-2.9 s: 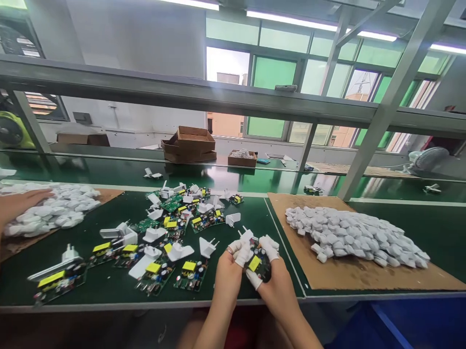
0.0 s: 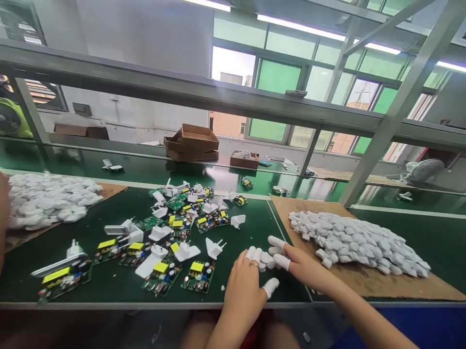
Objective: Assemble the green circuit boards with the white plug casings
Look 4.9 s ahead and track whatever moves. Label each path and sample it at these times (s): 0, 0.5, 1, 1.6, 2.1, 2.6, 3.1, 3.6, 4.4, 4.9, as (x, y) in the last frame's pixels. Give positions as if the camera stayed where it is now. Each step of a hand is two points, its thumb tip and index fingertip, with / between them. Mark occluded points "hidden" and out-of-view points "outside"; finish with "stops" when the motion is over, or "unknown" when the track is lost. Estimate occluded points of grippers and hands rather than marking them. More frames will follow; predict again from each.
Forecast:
green circuit board with white plug: (199, 276) (199, 276) (200, 269) (250, 255) (246, 250) (237, 249) (240, 249) (250, 255) (247, 254) (250, 260)
soft white pad: (266, 260) (265, 260) (259, 251) (259, 251) (259, 251) (259, 251) (267, 247) (262, 255) (250, 253) (251, 257)
left hand: (269, 280)/(260, 254) (266, 258)/(264, 250) (207, 284)/(209, 274) (248, 246)/(250, 239) (243, 244)/(244, 237) (235, 241)/(239, 238) (241, 245)/(239, 236) (260, 248)/(257, 244) (256, 248)/(249, 241) (257, 249)/(253, 245)
right hand: (278, 255)/(269, 242) (312, 236)/(308, 238) (307, 242)/(301, 242) (263, 253)/(257, 254) (275, 299)/(265, 282) (259, 259)/(264, 240) (268, 253)/(265, 236) (264, 257)/(258, 241) (265, 255)/(265, 236) (266, 257)/(261, 245)

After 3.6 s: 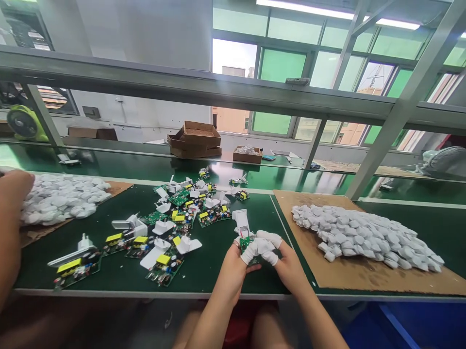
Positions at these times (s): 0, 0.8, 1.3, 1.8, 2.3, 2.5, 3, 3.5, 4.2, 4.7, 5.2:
green circuit board with white plug: (248, 247) (246, 246) (249, 252) (249, 253) (253, 256) (254, 257) (252, 258) (250, 258) (258, 260) (273, 246) (239, 240)
soft white pad: (260, 247) (248, 246) (249, 249) (249, 251) (255, 254) (259, 257) hidden hidden (262, 260) (272, 249) hidden
left hand: (258, 241)/(256, 236) (254, 240)/(248, 234) (254, 241)/(252, 238) (251, 238)/(251, 238) (264, 252)/(260, 239) (267, 262)/(264, 242) (257, 246)/(252, 235) (251, 238)/(248, 230) (274, 266)/(259, 233) (258, 248)/(248, 233) (247, 239)/(240, 236)
right hand: (262, 249)/(257, 233) (265, 247)/(266, 229) (265, 249)/(261, 238) (267, 246)/(262, 236) (259, 248)/(254, 238) (258, 250)/(252, 243) (252, 263)/(248, 245) (252, 270)/(246, 247) (265, 248)/(253, 248) (277, 245)/(270, 234) (259, 252)/(257, 240)

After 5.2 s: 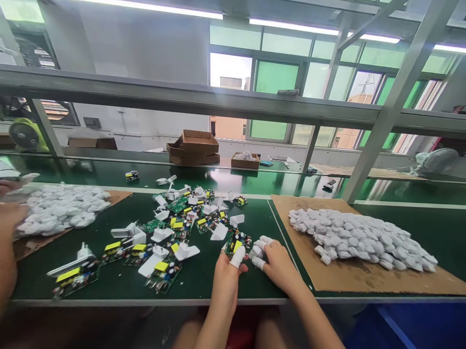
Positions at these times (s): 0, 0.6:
green circuit board with white plug: (237, 246) (247, 247)
soft white pad: (257, 250) (267, 247)
left hand: (244, 245)/(238, 242) (253, 247)/(250, 239)
right hand: (257, 258)/(255, 246) (266, 251)/(264, 238)

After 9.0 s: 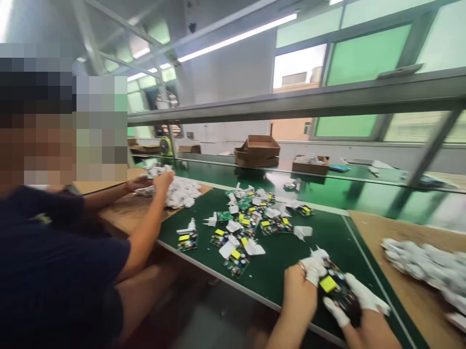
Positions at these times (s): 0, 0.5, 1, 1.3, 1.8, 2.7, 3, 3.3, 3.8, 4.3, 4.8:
green circuit board with white plug: (333, 286) (349, 279) (343, 277) (349, 278) (338, 184) (305, 179) stops
green circuit board with white plug: (237, 261) (237, 261) (237, 261) (237, 261) (237, 261) (240, 254) (242, 250) (301, 250) (326, 269) (326, 271) (327, 275)
soft white pad: hidden hidden hidden hidden (364, 289) (388, 292) (389, 292) (366, 278) (347, 279) (340, 277) (339, 278)
left hand: (318, 259)/(327, 259) (324, 263)/(333, 257) (323, 271)/(333, 268) (321, 273)/(332, 271) (316, 267)/(323, 273) (244, 262)/(239, 252) (242, 254)/(239, 245) (288, 241)/(295, 241) (333, 264)/(332, 256) (335, 268)/(327, 258) (332, 268)/(328, 260)
right hand: (337, 300)/(346, 272) (342, 295)/(345, 270) (338, 296)/(337, 271) (336, 293)/(334, 269) (334, 201)/(343, 194) (372, 291)/(368, 278) (383, 292)/(375, 281) (359, 281)/(352, 262) (339, 281)/(338, 270) (348, 285)/(344, 278) (348, 287)/(340, 268)

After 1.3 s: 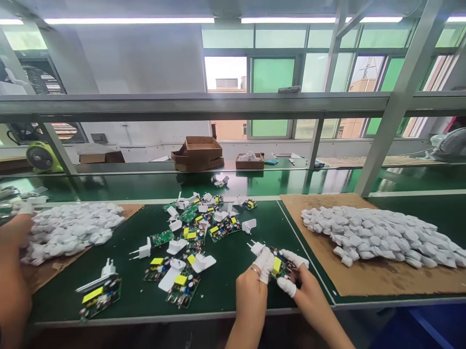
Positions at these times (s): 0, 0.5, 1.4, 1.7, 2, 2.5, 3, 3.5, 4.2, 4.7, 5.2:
green circuit board with white plug: (280, 267) (264, 183) (238, 182) stops
green circuit board with white plug: (183, 289) (183, 289) (186, 284) (187, 279) (248, 250) (269, 258) (269, 261) (271, 263) (262, 263) (262, 266) (269, 267)
soft white pad: hidden (295, 262) (308, 257) (308, 257) (294, 253) (283, 262) (278, 263) (277, 264) (264, 264) (264, 263) (272, 265)
left hand: (266, 264)/(274, 257) (262, 261)/(269, 261) (191, 293)/(186, 281) (187, 285)/(183, 274) (235, 247)/(242, 243) (273, 253)/(272, 243) (274, 255)/(269, 248) (273, 255)/(270, 249) (269, 254)/(263, 248) (264, 254)/(262, 248) (277, 264)/(269, 247)
right hand: (279, 276)/(275, 254) (268, 195)/(273, 187) (300, 259)/(297, 249) (306, 257)/(301, 250) (292, 256)/(286, 242) (279, 264)/(277, 254) (285, 265)/(282, 260) (286, 266)/(279, 252) (291, 264)/(284, 248) (271, 261)/(262, 248) (273, 257)/(267, 250)

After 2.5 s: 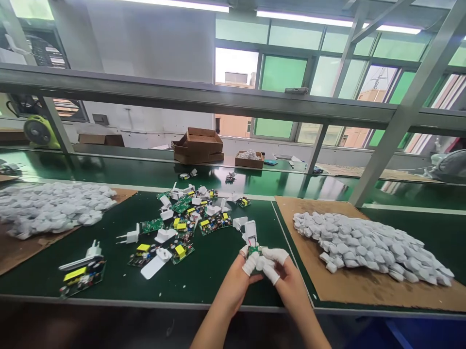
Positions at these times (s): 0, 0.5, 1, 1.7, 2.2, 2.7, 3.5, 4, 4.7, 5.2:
green circuit board with white plug: (256, 257) (255, 260) (256, 262) (248, 261) (248, 263) (254, 265) (255, 268) (259, 272) (253, 265) (247, 252)
soft white pad: (268, 262) (262, 263) (262, 264) (249, 262) (249, 261) (257, 264) (255, 266) (263, 269) (253, 262) (247, 248)
left hand: (259, 252)/(260, 243) (261, 254)/(257, 247) (259, 254)/(258, 248) (256, 253)/(251, 246) (250, 252)/(249, 246) (262, 263)/(257, 246) (252, 254)/(254, 245) (269, 271)/(265, 249) (249, 250)/(255, 251) (240, 248)/(242, 237)
right hand: (265, 263)/(264, 254) (270, 265)/(268, 260) (270, 267)/(266, 252) (277, 265)/(272, 248) (257, 260)/(249, 247) (259, 256)/(254, 248) (256, 266)/(254, 251) (267, 257)/(259, 255) (262, 264)/(256, 247) (271, 268)/(263, 256)

